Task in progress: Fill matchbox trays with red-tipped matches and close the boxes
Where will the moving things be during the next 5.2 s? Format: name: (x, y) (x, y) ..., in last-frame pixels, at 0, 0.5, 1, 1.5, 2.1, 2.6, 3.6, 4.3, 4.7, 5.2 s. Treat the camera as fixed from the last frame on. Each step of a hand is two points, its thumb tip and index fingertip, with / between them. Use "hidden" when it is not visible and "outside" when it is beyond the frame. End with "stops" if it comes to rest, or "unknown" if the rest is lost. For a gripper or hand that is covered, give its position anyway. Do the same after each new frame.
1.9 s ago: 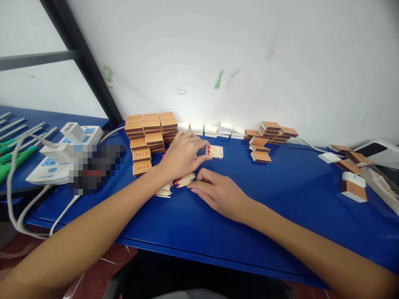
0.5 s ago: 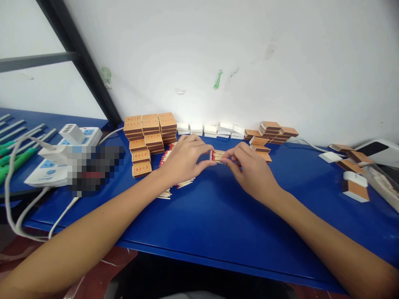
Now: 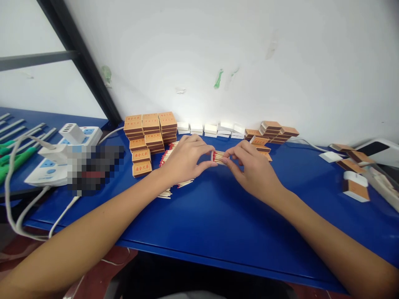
white matchbox tray: (219, 157) (213, 149) (214, 150) (214, 151) (218, 155) (220, 156) (213, 150) stops
small bunch of red-tipped matches: hidden hidden (185, 188) (188, 192) (219, 152) (220, 153) hidden hidden hidden hidden
left hand: (217, 164)/(215, 153) (211, 155)/(207, 147) (210, 155)/(207, 147) (212, 157)/(208, 150) (215, 161)/(212, 151) (217, 163)/(214, 152) (211, 155)/(208, 147) stops
right hand: (226, 159)/(224, 159) (201, 188)/(193, 185) (196, 190)/(189, 188) (195, 189)/(194, 191) (228, 151)/(228, 152) (229, 155)/(226, 154) (196, 191)/(187, 185) (194, 191)/(191, 190) (194, 191)/(196, 193) (194, 196)/(195, 194)

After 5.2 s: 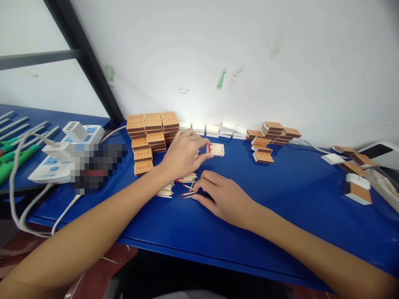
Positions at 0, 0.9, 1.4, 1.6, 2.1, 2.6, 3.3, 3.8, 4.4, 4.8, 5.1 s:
white matchbox tray: (216, 149) (216, 151) (221, 157) (224, 160) (223, 161) (223, 162) (225, 162) (218, 155) (218, 152) (220, 153) (220, 149)
orange matchbox sleeve: (264, 158) (264, 158) hidden hidden hidden hidden hidden (261, 157) (243, 157) (237, 158) (238, 155)
small bunch of red-tipped matches: (189, 195) (191, 198) (223, 156) (224, 159) (224, 160) hidden hidden hidden hidden hidden hidden
left hand: (213, 155)/(210, 147) (213, 157)/(210, 148) (218, 164)/(216, 152) (221, 167)/(219, 155) (221, 168)/(219, 156) (220, 168)/(219, 157) (222, 169)/(220, 157) (215, 159)/(212, 153) (216, 159)/(212, 152) (217, 159)/(215, 152) (217, 155)/(215, 151)
right hand: (195, 196)/(197, 194) (195, 198)/(199, 196) (232, 156)/(232, 157) (229, 157)/(230, 158) (231, 159)/(228, 159) (229, 160)/(228, 161) (232, 156)/(233, 159) (259, 159)/(275, 156) (244, 165)/(247, 156) (237, 166)/(238, 156) (239, 161)/(240, 154)

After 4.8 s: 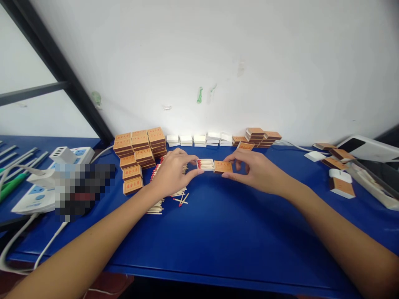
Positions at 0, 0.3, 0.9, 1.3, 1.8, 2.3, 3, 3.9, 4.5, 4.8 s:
orange matchbox sleeve: (223, 167) (224, 164) (224, 163) (223, 162) (224, 161) (226, 163) (216, 175) (125, 154) (125, 161) (125, 160)
left hand: (203, 171)/(201, 163) (203, 167)/(201, 163) (204, 168)/(202, 163) (204, 169)/(203, 163) (207, 173)/(206, 162) (209, 174)/(208, 163) (216, 190)/(211, 173) (122, 161)/(120, 150) (127, 166)/(117, 158) (136, 161)/(120, 159)
right hand: (224, 175)/(225, 165) (223, 171)/(225, 163) (224, 170)/(225, 162) (223, 169)/(223, 158) (230, 156)/(219, 146) (229, 155)/(219, 158) (223, 162)/(206, 167) (224, 164)/(217, 155) (222, 164)/(217, 164) (222, 164)/(219, 169)

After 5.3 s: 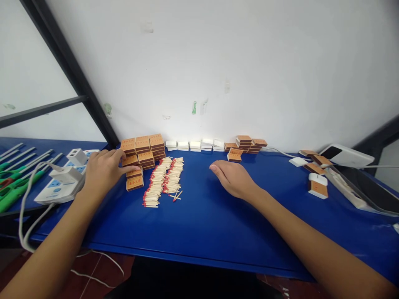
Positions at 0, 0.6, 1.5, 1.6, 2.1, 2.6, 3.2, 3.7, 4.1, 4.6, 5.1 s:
white matchbox tray: (183, 144) (183, 144) (183, 144) (183, 144) (183, 144) (183, 144) (183, 144) (183, 144) (183, 144) (192, 143) (192, 142)
left hand: (137, 165)/(122, 161) (137, 160)/(122, 162) (132, 161)/(121, 162) (131, 160)/(121, 161) (135, 162)/(123, 158) (135, 160)/(128, 156) (153, 153)/(149, 141) (164, 150)/(165, 149) (170, 148)/(170, 147) (184, 144)/(183, 145) (185, 145)/(184, 146)
right hand: (211, 166)/(213, 175) (211, 166)/(216, 177) (211, 166)/(218, 177) (211, 166)/(218, 177) (211, 166)/(218, 177) (211, 166)/(219, 177) (211, 167)/(219, 177) (212, 164)/(220, 175) (212, 164)/(220, 175) (218, 159)/(224, 169) (213, 164)/(217, 172)

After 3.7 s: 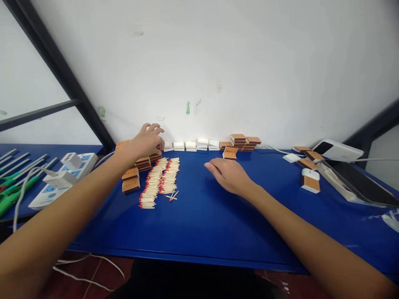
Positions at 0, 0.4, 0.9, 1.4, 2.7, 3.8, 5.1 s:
white matchbox tray: (167, 145) (167, 145) (182, 145) (182, 144) (193, 179) (186, 164) (186, 163)
left hand: (159, 151)/(160, 150) (165, 149)/(166, 148) (180, 145)/(179, 146) (180, 146)/(179, 147) (195, 187)/(198, 168) (188, 172)/(190, 153) (187, 170)/(186, 151)
right hand: (206, 164)/(215, 174) (206, 164)/(215, 174) (212, 158)/(219, 168) (207, 164)/(212, 171) (199, 176)/(201, 179) (179, 196)/(183, 198) (181, 190)/(180, 187)

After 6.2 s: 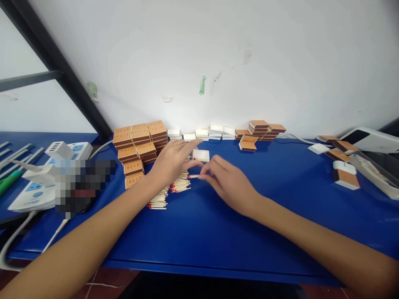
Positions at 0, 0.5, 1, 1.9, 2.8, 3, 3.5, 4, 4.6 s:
white matchbox tray: (201, 155) (203, 154) (199, 149) (200, 152) (207, 163) (207, 160) (208, 155) (201, 153) (199, 152)
red-tipped match: (194, 176) (202, 157) hidden hidden hidden hidden hidden hidden hidden
small bunch of red-tipped matches: hidden hidden (181, 194) (188, 193) (208, 163) (209, 161) hidden hidden hidden
left hand: (204, 163)/(202, 143) (205, 163)/(204, 142) (202, 158)/(198, 137) (203, 161)/(201, 140) (213, 174)/(213, 149) (214, 173)/(211, 148) (213, 161)/(204, 143) (203, 162)/(201, 142) (199, 161)/(198, 142)
right hand: (201, 175)/(203, 177) (208, 166)/(206, 166) (190, 192)/(191, 193) (195, 192)/(198, 189) (215, 162)/(216, 164) (215, 162)/(215, 164) (213, 163)/(212, 151) (213, 164)/(213, 160) (192, 189)/(193, 193)

